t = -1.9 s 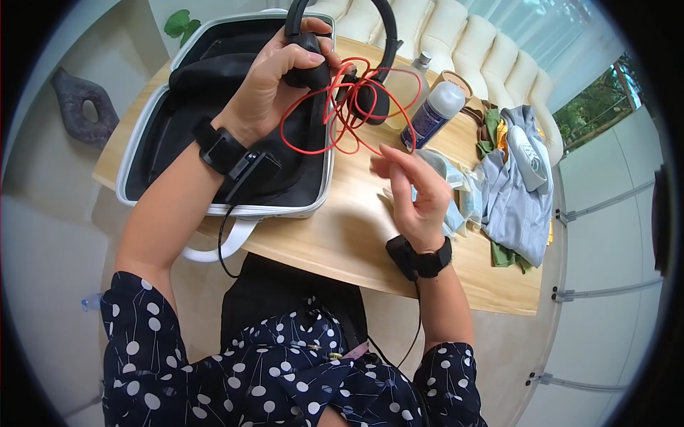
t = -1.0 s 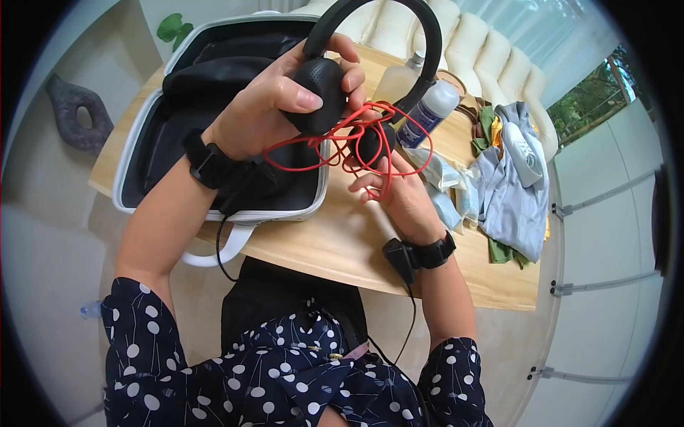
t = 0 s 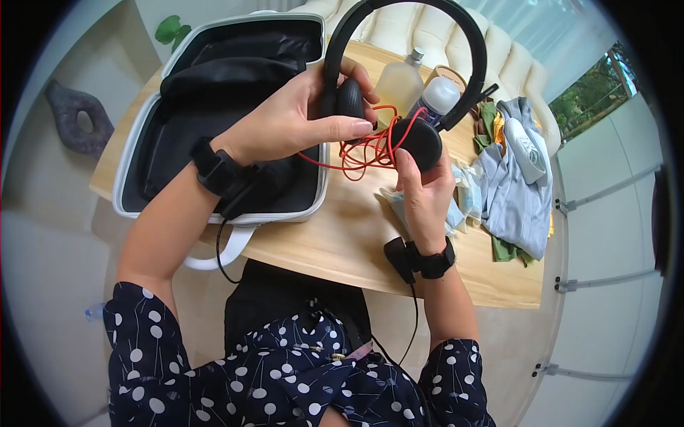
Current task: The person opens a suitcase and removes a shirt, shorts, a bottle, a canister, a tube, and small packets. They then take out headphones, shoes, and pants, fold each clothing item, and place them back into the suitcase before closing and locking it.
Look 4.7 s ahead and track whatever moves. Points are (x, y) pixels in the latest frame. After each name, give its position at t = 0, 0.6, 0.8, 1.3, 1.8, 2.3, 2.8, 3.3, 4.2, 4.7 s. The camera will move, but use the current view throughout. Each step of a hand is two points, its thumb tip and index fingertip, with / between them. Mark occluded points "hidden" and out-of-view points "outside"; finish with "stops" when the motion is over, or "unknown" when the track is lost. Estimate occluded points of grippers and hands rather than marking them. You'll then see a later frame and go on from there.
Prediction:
black headphones with red cable: (393, 96) (400, 96) (403, 96) (398, 94) (392, 92) (387, 96) (388, 73) (377, 60) (171, 128) (188, 149)
left hand: (361, 128)/(369, 88) (366, 126)/(363, 95) (368, 124)/(365, 94) (363, 116)/(359, 85) (363, 113)/(363, 87) (339, 59)/(361, 84) (338, 35)/(358, 66) outside/(327, 29) (132, 109)/(142, 121) (163, 141)/(172, 149)
right hand: (398, 152)/(415, 131) (411, 147)/(444, 137) (412, 149)/(449, 137) (393, 155)/(444, 133) (380, 160)/(423, 123) (375, 169)/(413, 124) (350, 191)/(364, 124) (376, 107)/(378, 88) (204, 191)/(197, 158) (228, 146)/(251, 146)

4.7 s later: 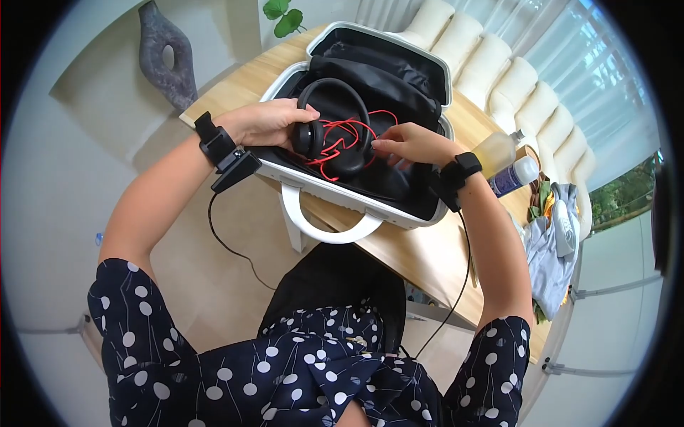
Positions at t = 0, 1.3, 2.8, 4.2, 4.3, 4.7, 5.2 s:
black headphones with red cable: (333, 128) (320, 124) (315, 132) (327, 133) (330, 133) (338, 125) (349, 145)
left hand: (322, 110)/(322, 121) (300, 116)/(299, 108) (273, 124)/(281, 126) (324, 156)/(307, 154) (330, 151)/(312, 146) (342, 153)/(296, 149) (413, 130)/(402, 114)
right hand: (372, 143)/(379, 151) (325, 108)/(322, 106) (341, 130)/(356, 146) (381, 119)/(376, 118) (373, 129)/(367, 127) (369, 138)/(364, 129) (450, 113)/(441, 106)

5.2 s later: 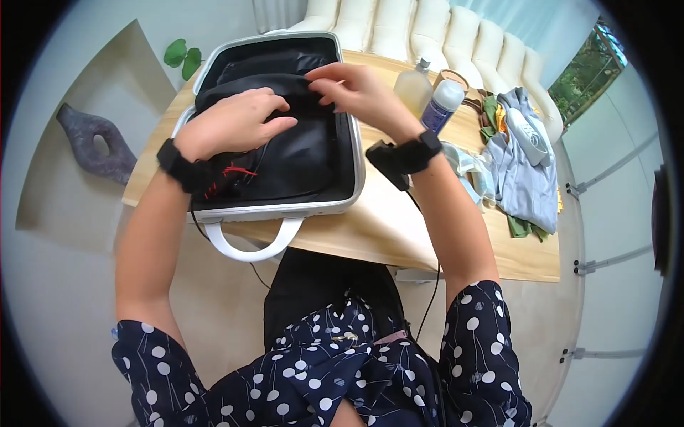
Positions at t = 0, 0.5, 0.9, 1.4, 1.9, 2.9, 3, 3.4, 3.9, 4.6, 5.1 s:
blue spray can with clear cap: (440, 109) (440, 109) (431, 115) (431, 116) (431, 115) (341, 89) (309, 98) (295, 108) (287, 119) stops
left hand: (289, 121)/(281, 110) (293, 130)/(293, 134) (275, 133)/(268, 144) (277, 132)/(269, 140) (277, 130)/(274, 131) (259, 115)/(266, 108) (261, 120)/(268, 103) (280, 138)/(271, 112) (264, 125)/(257, 104) (265, 120)/(257, 107) (267, 116)/(257, 104)
right hand: (318, 84)/(311, 82) (449, 84)/(455, 74) (432, 100)/(442, 77) (432, 104)/(445, 79) (431, 105)/(444, 79) (349, 80)/(377, 48) (315, 91)/(344, 56) (301, 94)/(322, 84) (317, 115)/(311, 98) (332, 81)/(330, 72) (443, 49)/(452, 50)

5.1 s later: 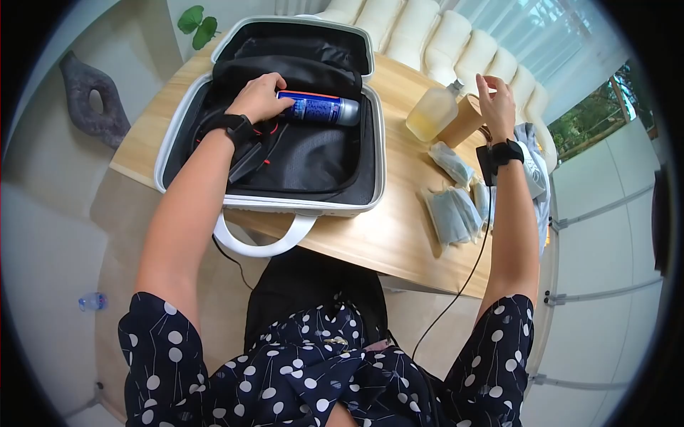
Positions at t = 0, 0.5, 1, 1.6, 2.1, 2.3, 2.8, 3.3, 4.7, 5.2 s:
blue spray can with clear cap: (317, 108) (314, 109) (311, 109) (315, 104) (315, 104) (315, 104) (315, 104) (317, 106) (308, 159) (314, 163)
frosted bottle of yellow liquid: (433, 112) (433, 112) (435, 117) (398, 72) (326, 126) (318, 134) (306, 148) (309, 167) (299, 179) (299, 179)
left hand: (291, 103)/(280, 88) (288, 104)/(278, 90) (288, 102)/(279, 89) (307, 65)/(296, 71) (325, 129)/(314, 116) (315, 137)/(308, 120) (300, 150)/(295, 136) (301, 167)/(299, 151) (312, 144)/(313, 145) (314, 142)/(313, 148)
right hand: (477, 78)/(484, 79) (434, 80)/(448, 70) (446, 114)/(455, 98) (421, 76)/(436, 53) (352, 120)/(364, 105) (348, 135)/(356, 115) (338, 149)/(344, 129) (339, 114)/(352, 122) (343, 166)/(327, 152) (451, 112)/(466, 86)

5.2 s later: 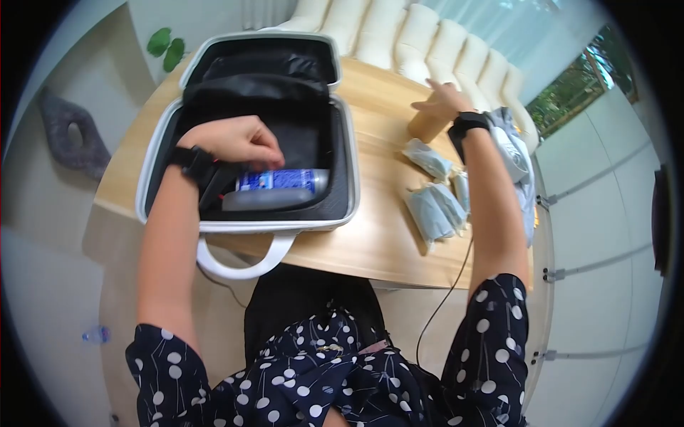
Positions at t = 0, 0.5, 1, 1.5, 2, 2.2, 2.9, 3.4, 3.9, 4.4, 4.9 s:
brown cardboard tube: (430, 121) (426, 96) (303, 125) (294, 137) (293, 146) (293, 146) (299, 153) stops
small pale blue packet: (427, 159) (427, 159) (427, 159) (427, 159) (427, 159) (427, 159) (427, 159) (414, 116) (293, 112) (296, 128) (299, 130)
left hand: (278, 161)/(278, 166) (278, 161)/(277, 167) (275, 155)/(272, 165) (272, 145)/(264, 148) (274, 169)/(279, 130) (278, 166)/(277, 131) (281, 138)/(283, 132) (276, 130)/(273, 132) (274, 134)/(272, 132) (277, 135)/(284, 123) (286, 130)/(283, 138)
right hand: (416, 108)/(430, 80) (421, 90)/(435, 69) (302, 116)/(317, 92) (308, 147)/(317, 115) (308, 156)/(329, 125) (307, 133)/(322, 122) (431, 128)/(434, 123) (409, 123)/(414, 110) (302, 124)/(303, 112) (308, 126)/(300, 120) (323, 132)/(318, 132)

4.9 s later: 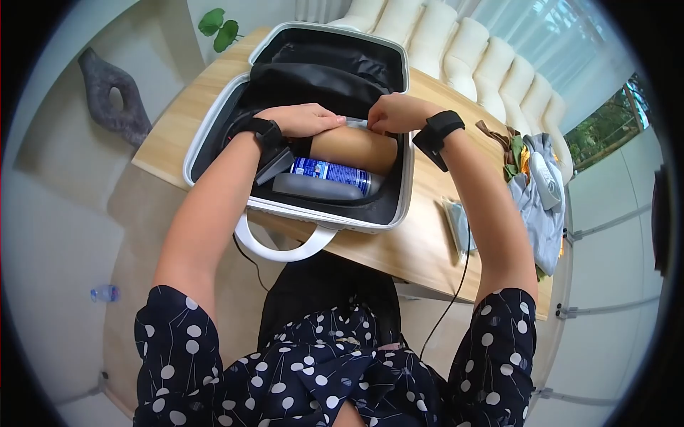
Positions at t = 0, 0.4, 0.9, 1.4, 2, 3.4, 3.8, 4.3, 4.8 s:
pair of pale blue packets: (460, 226) (460, 226) (466, 199) (312, 72) (317, 80) (294, 128) stops
small pale blue packet: (501, 212) (501, 212) hidden hidden hidden (495, 201) (315, 88) (304, 111) (263, 126)
left hand: (345, 121)/(338, 129) (346, 123)/(339, 134) (301, 51)/(311, 63) (274, 45)/(293, 61) (284, 57)/(295, 84) (225, 38)/(237, 39) (174, 27)/(188, 23) (301, 119)/(305, 84) (256, 142)/(274, 114)
right hand: (380, 130)/(374, 129) (468, 170)/(474, 151) (464, 218)/(473, 179) (327, 99)/(315, 44) (338, 84)/(335, 67) (484, 198)/(494, 180) (319, 57)/(314, 76) (394, 81)/(391, 79) (385, 113)/(385, 103)

